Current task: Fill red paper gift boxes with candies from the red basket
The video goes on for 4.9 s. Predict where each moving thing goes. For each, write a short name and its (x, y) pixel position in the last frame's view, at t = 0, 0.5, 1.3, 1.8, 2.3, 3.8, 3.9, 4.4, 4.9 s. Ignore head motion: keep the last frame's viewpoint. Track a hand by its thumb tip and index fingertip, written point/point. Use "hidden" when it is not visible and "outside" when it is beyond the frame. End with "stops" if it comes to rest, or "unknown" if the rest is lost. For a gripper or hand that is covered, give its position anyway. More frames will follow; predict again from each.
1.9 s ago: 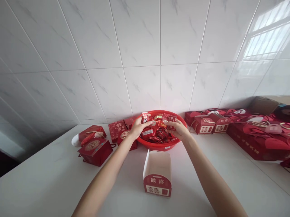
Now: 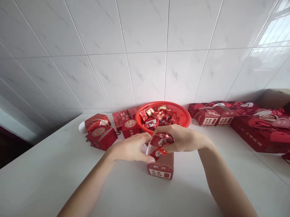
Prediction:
handful of red wrapped candies: (161, 142) (162, 141) (160, 147) (164, 130) (162, 131) (156, 127) (154, 125) (156, 125) (163, 135)
left hand: (155, 161)/(158, 147) (155, 166)/(159, 147) (155, 171)/(160, 148) (155, 169)/(157, 140) (155, 168)/(155, 142) (153, 127)/(150, 120) (153, 126)/(149, 118) (155, 126)/(156, 127) (157, 146)/(156, 142)
right hand: (166, 149)/(159, 145) (161, 154)/(160, 144) (157, 149)/(158, 149) (155, 134)/(161, 133) (154, 142)/(157, 137) (159, 142)/(151, 120) (159, 132)/(154, 121) (158, 131)/(156, 125) (164, 133)/(164, 133)

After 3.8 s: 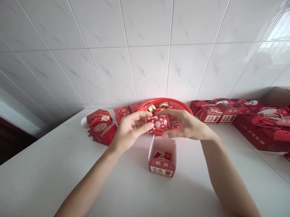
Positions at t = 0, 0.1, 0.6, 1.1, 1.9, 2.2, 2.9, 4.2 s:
handful of red wrapped candies: (159, 123) (157, 121) (159, 121) (166, 131) (160, 156) stops
left hand: (156, 123)/(153, 116) (156, 122)/(151, 114) (158, 122)/(159, 123) (159, 142)/(158, 138) (152, 142)/(166, 132) (154, 137)/(164, 140) (154, 151)/(159, 139) (152, 149)/(170, 140)
right hand: (162, 137)/(154, 116) (162, 128)/(156, 117) (161, 127)/(159, 121) (167, 129)/(166, 129) (175, 147)/(175, 156) (178, 144)/(173, 152) (170, 149)/(168, 147) (184, 158)/(170, 141)

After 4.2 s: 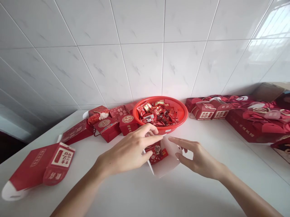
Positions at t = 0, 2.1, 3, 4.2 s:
red gift box with white label: (162, 156) (163, 152) (166, 150) (166, 158)
left hand: (147, 148)/(165, 138) (155, 143)/(159, 149) (152, 138)/(160, 137) (164, 152)/(164, 144)
right hand: (179, 154)/(166, 138) (179, 152)/(167, 149) (181, 141)/(169, 133) (171, 149)/(167, 146)

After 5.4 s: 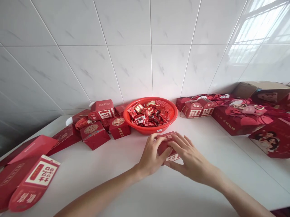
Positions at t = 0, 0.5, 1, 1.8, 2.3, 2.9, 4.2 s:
red gift box with white label: (168, 148) (187, 138) (196, 130) (212, 115) stops
red gift box with round gold emblem: (120, 127) (120, 127) (120, 127) (120, 127) (118, 134) (144, 138) (151, 151)
left hand: (171, 148)/(169, 139) (174, 147)/(175, 140) (170, 154)/(173, 155) (126, 122)/(128, 113) (118, 139)/(122, 115) (132, 147)/(143, 112) (141, 134)/(147, 129)
right hand: (168, 158)/(165, 147) (189, 141)/(188, 133) unknown

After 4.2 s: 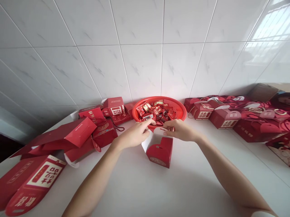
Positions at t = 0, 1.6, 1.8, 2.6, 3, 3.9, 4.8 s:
red gift box with round gold emblem: (159, 149) (166, 154) (166, 156) (160, 150) (160, 148) (158, 150) (158, 150)
handful of red wrapped candies: hidden hidden hidden hidden hidden (166, 111) (171, 106)
left hand: (149, 132)/(156, 128) (160, 158)/(158, 150) (161, 160)/(157, 148) (147, 140)/(146, 147) (151, 136)/(151, 138) (154, 114)/(155, 109) (153, 108)/(155, 107)
right hand: (164, 133)/(168, 133) (175, 144)/(172, 138) (170, 149)/(178, 143) (171, 161)/(171, 140) (170, 154)/(174, 143) (163, 107)/(164, 107) (168, 103)/(170, 103)

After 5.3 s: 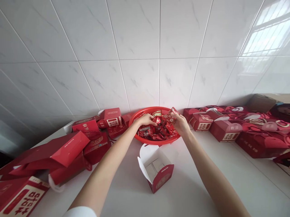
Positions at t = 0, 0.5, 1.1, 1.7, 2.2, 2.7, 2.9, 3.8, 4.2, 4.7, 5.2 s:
handful of red wrapped candies: (173, 116) (171, 117) (169, 119) (166, 119) (172, 118) stops
left hand: (157, 127)/(152, 123) (155, 124)/(154, 118) (151, 124)/(157, 118) (158, 125)/(157, 112) (151, 122)/(155, 120) (152, 131)/(155, 132) (153, 131)/(155, 132) (160, 120)/(153, 123) (159, 118)/(152, 120) (153, 122)/(152, 122) (156, 130)/(156, 128)
right hand: (170, 114)/(171, 114) (168, 114)/(167, 115) (166, 114)/(165, 115) (162, 116)/(161, 117) (172, 111)/(172, 112) (171, 111)/(171, 113) stops

